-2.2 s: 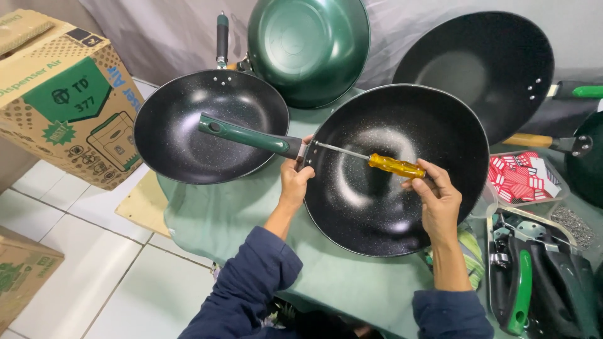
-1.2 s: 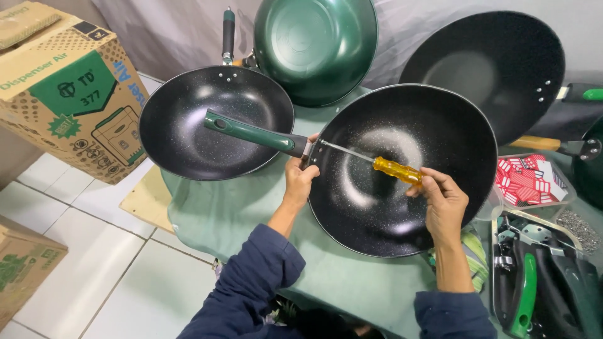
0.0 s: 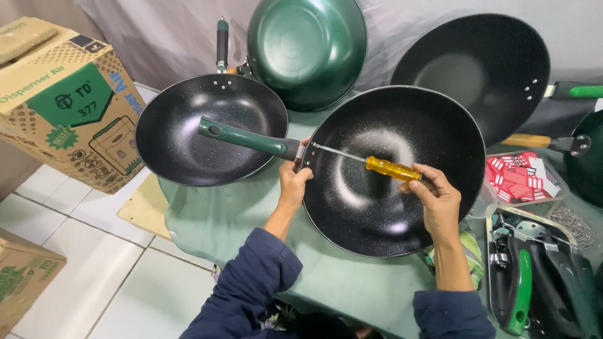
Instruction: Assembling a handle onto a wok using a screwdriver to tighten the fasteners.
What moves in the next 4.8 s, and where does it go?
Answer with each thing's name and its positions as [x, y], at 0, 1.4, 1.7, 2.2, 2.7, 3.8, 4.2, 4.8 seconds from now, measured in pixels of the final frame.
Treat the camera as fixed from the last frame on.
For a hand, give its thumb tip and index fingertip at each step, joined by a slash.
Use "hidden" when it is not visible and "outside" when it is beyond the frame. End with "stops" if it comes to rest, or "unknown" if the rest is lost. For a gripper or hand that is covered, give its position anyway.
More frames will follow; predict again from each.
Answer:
right hand: [410, 182]/[416, 164] [416, 177]/[413, 168] [416, 179]/[418, 163] [413, 181]/[416, 164] [412, 181]/[416, 163] [419, 180]/[426, 162] [417, 180]/[422, 163] [423, 179]/[425, 163]

